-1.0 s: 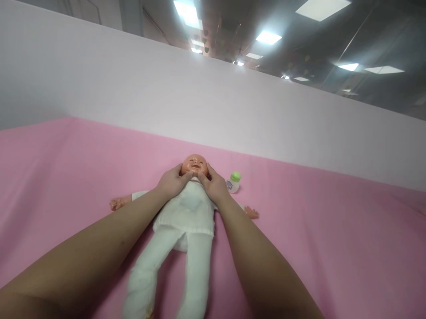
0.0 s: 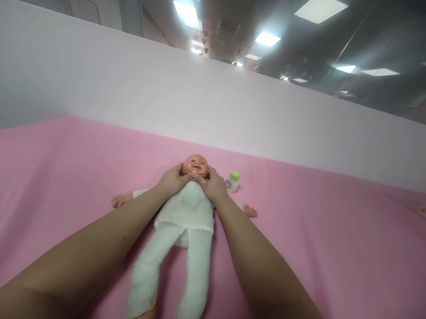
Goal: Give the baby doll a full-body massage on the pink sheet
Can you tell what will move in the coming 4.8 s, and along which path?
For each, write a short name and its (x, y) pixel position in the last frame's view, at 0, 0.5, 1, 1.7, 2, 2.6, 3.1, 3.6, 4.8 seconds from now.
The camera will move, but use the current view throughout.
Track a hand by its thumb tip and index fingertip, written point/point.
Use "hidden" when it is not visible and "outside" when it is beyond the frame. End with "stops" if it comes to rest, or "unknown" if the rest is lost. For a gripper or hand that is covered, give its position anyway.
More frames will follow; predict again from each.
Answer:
left hand: (195, 175)/(192, 168) (192, 171)/(191, 168) (186, 165)/(190, 168) (194, 173)/(190, 168) (191, 170)/(190, 168) (191, 167)/(192, 168) (194, 172)/(191, 167) (187, 167)/(190, 167) (185, 168)/(187, 166)
right hand: (193, 176)/(204, 167) (200, 172)/(205, 165) (208, 168)/(206, 164) (196, 173)/(204, 166) (200, 171)/(202, 165) (206, 168)/(204, 164) (196, 173)/(205, 166) (205, 169)/(204, 166) (201, 174)/(205, 167)

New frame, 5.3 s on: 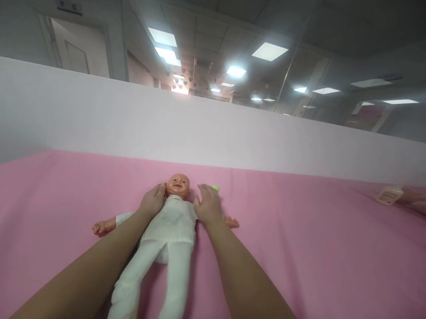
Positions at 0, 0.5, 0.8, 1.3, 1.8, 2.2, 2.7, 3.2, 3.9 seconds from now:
left hand: (165, 187)/(170, 190) (193, 173)/(197, 182) (200, 176)/(207, 188) (170, 176)/(182, 180) (163, 175)/(179, 179) (153, 173)/(173, 175) (158, 174)/(175, 178) (168, 176)/(188, 182) (154, 174)/(169, 176)
right hand: (197, 197)/(197, 187) (208, 201)/(209, 183) (207, 201)/(205, 185) (206, 200)/(206, 185) (155, 214)/(162, 190) (132, 234)/(149, 193) (140, 225)/(158, 191) (140, 227)/(161, 185) (135, 226)/(150, 200)

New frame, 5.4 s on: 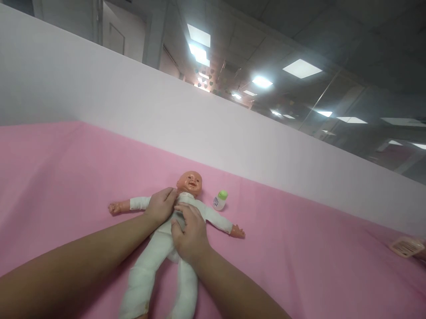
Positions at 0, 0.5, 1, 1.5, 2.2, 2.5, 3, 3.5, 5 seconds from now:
baby doll in white outfit: (177, 226) (185, 218) (181, 216) (182, 219) (183, 219) (183, 218) (183, 218) (180, 218) (186, 218)
left hand: (178, 191)/(180, 198) (178, 197)/(178, 201) (177, 197)/(178, 199) (200, 292)/(215, 277) (185, 209)/(188, 195) (174, 196)/(177, 199) (173, 197)/(177, 199) (173, 198)/(178, 199) (191, 226)/(198, 206)
right hand: (175, 223)/(174, 209) (145, 282)/(141, 264) (190, 212)/(187, 201) (208, 214)/(203, 210) (206, 214)/(200, 210) (198, 214)/(191, 201) (146, 287)/(148, 235) (178, 229)/(177, 208) (207, 215)/(200, 211)

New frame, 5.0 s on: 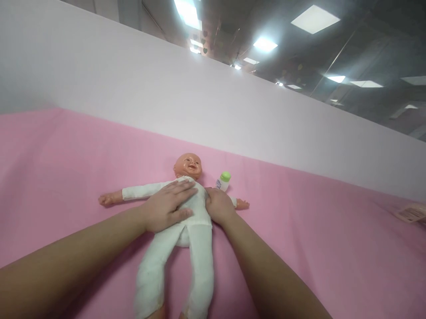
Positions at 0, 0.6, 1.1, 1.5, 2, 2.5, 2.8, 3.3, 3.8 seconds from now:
left hand: (192, 214)/(199, 192) (169, 182)/(175, 184) (171, 185)/(174, 186) (171, 183)/(175, 185) (198, 231)/(198, 238) (196, 213)/(207, 208) (183, 192)/(189, 188) (173, 185)/(177, 187) (174, 186)/(177, 186)
right hand: (209, 199)/(202, 196) (197, 202)/(189, 190) (162, 252)/(155, 221) (191, 199)/(189, 185) (208, 198)/(203, 197) (208, 200)/(202, 199) (207, 200)/(201, 197) (140, 286)/(134, 251) (186, 206)/(190, 184)

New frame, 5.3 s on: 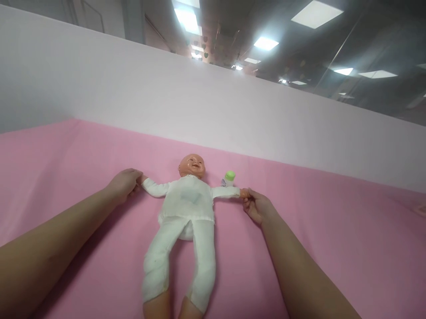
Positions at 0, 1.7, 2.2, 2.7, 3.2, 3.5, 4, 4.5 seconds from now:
right hand: (246, 189)/(246, 191) (242, 191)/(243, 197) (242, 196)/(241, 192) (238, 196)/(243, 200) (244, 191)/(243, 192) (242, 196)/(242, 191) (239, 193)/(242, 198) (243, 193)/(242, 188)

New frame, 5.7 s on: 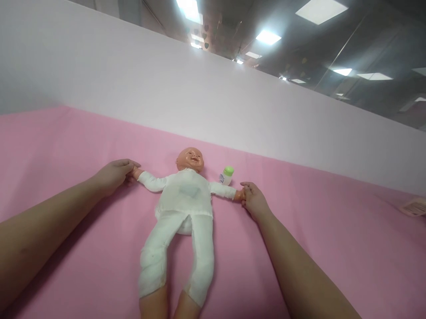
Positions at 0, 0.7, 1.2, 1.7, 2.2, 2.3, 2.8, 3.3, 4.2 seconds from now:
right hand: (242, 186)/(239, 187) (234, 192)/(233, 190) (230, 190)/(233, 196) (235, 187)/(232, 192) (235, 194)/(233, 191) (233, 196)/(233, 194) (232, 192)/(235, 199) (233, 189)/(233, 190) (233, 190)/(236, 198)

